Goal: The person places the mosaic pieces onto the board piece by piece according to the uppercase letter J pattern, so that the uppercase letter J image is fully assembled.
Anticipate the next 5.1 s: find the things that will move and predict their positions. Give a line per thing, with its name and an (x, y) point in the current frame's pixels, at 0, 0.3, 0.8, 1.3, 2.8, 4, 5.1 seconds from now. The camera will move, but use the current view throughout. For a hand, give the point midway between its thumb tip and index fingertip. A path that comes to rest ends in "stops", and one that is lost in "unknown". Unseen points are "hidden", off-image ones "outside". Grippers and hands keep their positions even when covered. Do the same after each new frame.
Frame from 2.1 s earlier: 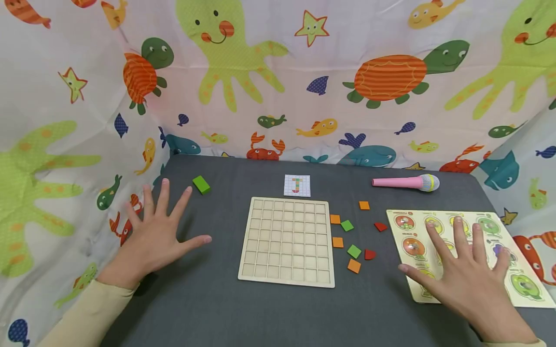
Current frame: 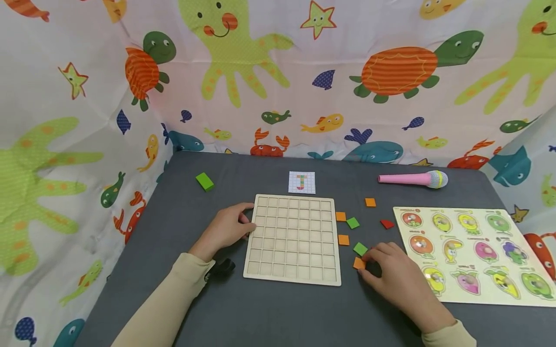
orange square tile: (359, 264) (353, 261) (323, 239) (292, 216) (283, 212) stops
right hand: (362, 267) (356, 264) (326, 241) (296, 217) (304, 205) (374, 201) (372, 204)

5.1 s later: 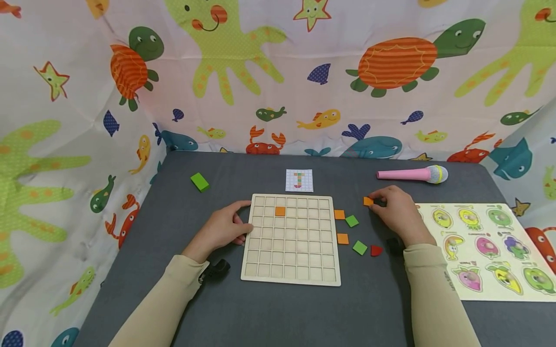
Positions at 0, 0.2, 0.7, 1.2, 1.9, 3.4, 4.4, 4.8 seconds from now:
orange square tile: (368, 201) (365, 202) (333, 202) (304, 210) stops
green square tile: (360, 248) (360, 248) (360, 248) hidden hidden (357, 246) (359, 247) (349, 235)
right hand: (370, 201) (367, 201) (337, 203) (307, 210) (306, 212) (357, 241) (361, 249) (351, 236)

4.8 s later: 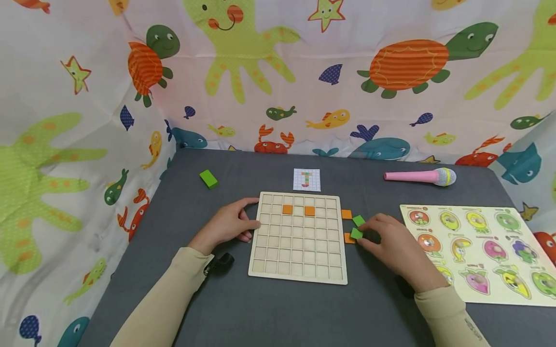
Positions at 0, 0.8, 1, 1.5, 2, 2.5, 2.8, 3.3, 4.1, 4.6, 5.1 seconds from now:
green square tile: (356, 234) (302, 209) stops
right hand: (358, 235) (306, 209) (302, 208) (301, 210) (301, 210) (301, 210) (321, 207) (363, 228) (357, 235) stops

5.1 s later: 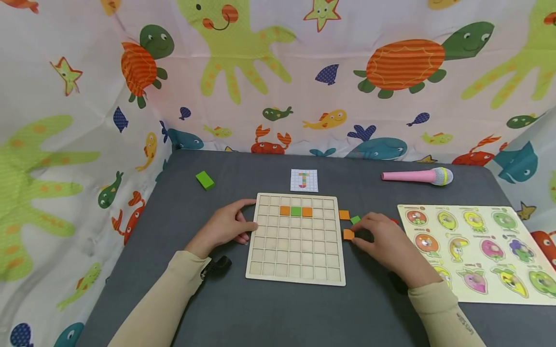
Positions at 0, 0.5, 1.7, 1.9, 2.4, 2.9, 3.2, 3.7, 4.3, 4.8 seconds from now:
orange square tile: (348, 234) (321, 222) (296, 221) stops
right hand: (352, 235) (326, 222) (301, 221) (302, 222) (302, 221) (304, 220) (321, 215) (357, 217) stops

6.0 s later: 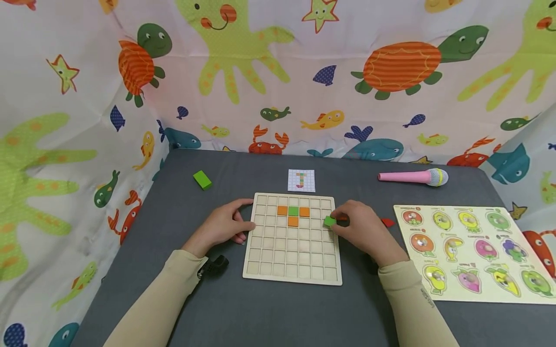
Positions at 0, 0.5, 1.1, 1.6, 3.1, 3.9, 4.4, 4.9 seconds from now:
green square tile: (330, 222) (297, 225) (293, 230) stops
right hand: (332, 223) (301, 226) (298, 231) (297, 232) (312, 220) (342, 212) stops

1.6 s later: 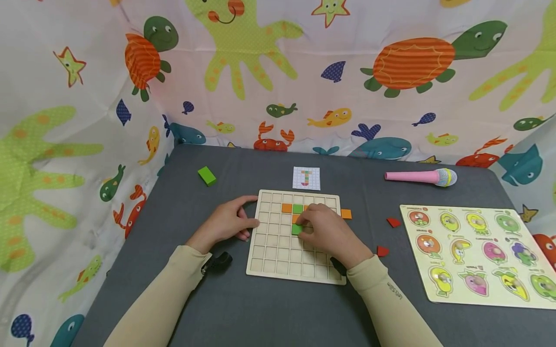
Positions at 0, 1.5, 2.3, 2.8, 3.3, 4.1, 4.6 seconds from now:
orange square tile: (346, 214) hidden (346, 213) (346, 213) (348, 211) (318, 227) (300, 239)
right hand: (301, 230) (317, 219) (348, 211) (347, 212) (350, 212) (322, 229) (303, 240)

